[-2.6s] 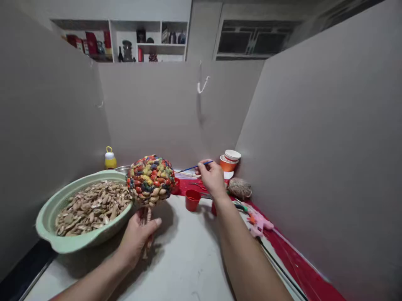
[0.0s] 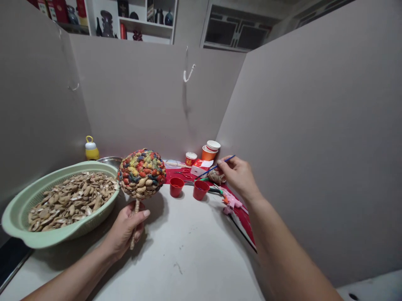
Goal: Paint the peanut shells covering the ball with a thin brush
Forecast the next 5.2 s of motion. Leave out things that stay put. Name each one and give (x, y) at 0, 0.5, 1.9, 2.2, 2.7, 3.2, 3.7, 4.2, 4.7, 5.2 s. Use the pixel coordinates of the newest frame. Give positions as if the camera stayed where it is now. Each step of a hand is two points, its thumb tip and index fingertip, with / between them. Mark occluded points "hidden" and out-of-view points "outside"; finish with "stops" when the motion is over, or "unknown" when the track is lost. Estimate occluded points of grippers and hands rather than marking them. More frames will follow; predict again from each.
thin blue paintbrush: (215, 166) (194, 170) (205, 171) (224, 172) (211, 181) (215, 178) (225, 178) (221, 165) (184, 187) (182, 187)
right hand: (215, 157)/(216, 162) (194, 162)/(197, 168) (206, 164)/(207, 169) (220, 164)/(222, 170) (205, 178)/(208, 177) (213, 173)/(215, 172) (224, 169)/(225, 169) (227, 162)/(225, 167) (188, 188)/(188, 186) (186, 186)/(185, 185)

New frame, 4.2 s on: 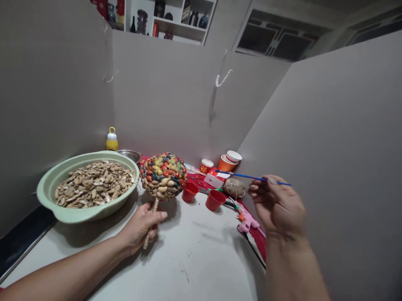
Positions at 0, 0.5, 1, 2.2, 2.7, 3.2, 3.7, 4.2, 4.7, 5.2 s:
thin blue paintbrush: (253, 177) (211, 193) (209, 192) (216, 208) (194, 223) (197, 225) (213, 205) (217, 204) (222, 198) (217, 201)
right hand: (262, 176)/(257, 180) (217, 194)/(215, 192) (215, 192)/(212, 191) (213, 213)/(210, 208) (199, 228)/(188, 225) (198, 230)/(187, 225) (209, 209)/(208, 204) (215, 205)/(214, 202) (222, 197)/(224, 197) (218, 199)/(217, 199)

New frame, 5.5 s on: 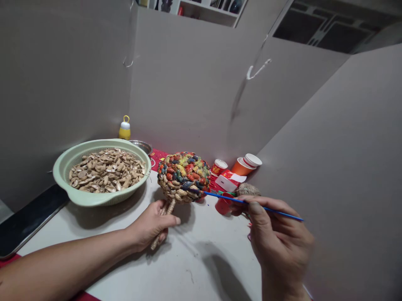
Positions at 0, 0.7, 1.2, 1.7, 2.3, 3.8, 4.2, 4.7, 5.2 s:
thin blue paintbrush: (247, 204) (263, 207) (238, 225) (235, 227) (246, 225) (249, 219) (257, 217) (259, 213) (300, 214)
right hand: (248, 203)/(245, 203) (262, 207)/(262, 208) (229, 224)/(227, 222) (224, 229)/(222, 225) (232, 223)/(235, 220) (241, 218)/(245, 217) (248, 214)/(249, 214) (252, 211)/(253, 213) (293, 209)/(296, 211)

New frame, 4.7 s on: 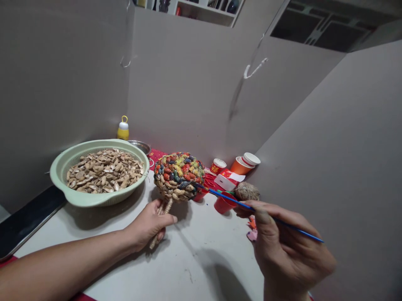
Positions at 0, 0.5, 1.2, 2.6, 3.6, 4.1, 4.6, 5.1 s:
painted peanut-shell ball on a stick: (178, 177) (178, 176) (179, 174) (180, 174) (219, 165) (207, 167) (190, 176) (189, 177)
thin blue paintbrush: (256, 212) (297, 212) (251, 198) (263, 198) (262, 194) (259, 193) (256, 192) (249, 196)
left hand: (177, 218)/(169, 210) (178, 217)/(168, 209) (180, 215)/(171, 209) (182, 216)/(170, 209) (227, 211)/(205, 205) (219, 209)/(197, 204) (200, 218)/(181, 214) (196, 218)/(180, 213)
right hand: (249, 210)/(251, 212) (290, 208)/(293, 210) (242, 193)/(246, 195) (261, 191)/(263, 193) (269, 187)/(270, 187) unknown

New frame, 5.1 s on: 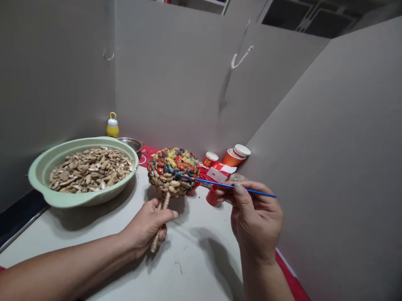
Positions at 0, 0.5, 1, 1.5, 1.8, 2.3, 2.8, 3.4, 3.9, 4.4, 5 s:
thin blue paintbrush: (229, 186) (234, 188) (236, 186) (237, 187) (235, 188) (237, 189) (238, 194) (238, 189) (240, 190) (246, 194) (252, 192)
right hand: (236, 185)/(236, 186) (240, 186)/(240, 187) (242, 184)/(244, 186) (245, 186)/(244, 187) (239, 186)/(240, 187) (243, 187)/(243, 187) (236, 193)/(238, 192) (247, 188)/(248, 188) (253, 188)/(250, 190) (258, 191)/(256, 197) (266, 189)/(266, 193)

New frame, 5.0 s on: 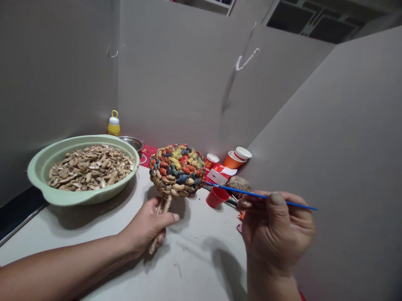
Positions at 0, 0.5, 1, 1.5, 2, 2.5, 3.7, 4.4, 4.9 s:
thin blue paintbrush: (258, 196) (262, 195) (264, 196) (268, 194) (254, 189) (257, 187) (249, 196) (256, 200) (259, 202)
right hand: (273, 193)/(271, 197) (277, 193)/(271, 197) (285, 193)/(277, 199) (296, 192)/(284, 198) (258, 181)/(256, 190) (258, 182)/(258, 189) (266, 193)/(259, 197) (263, 196)/(259, 201) (260, 200)/(259, 204)

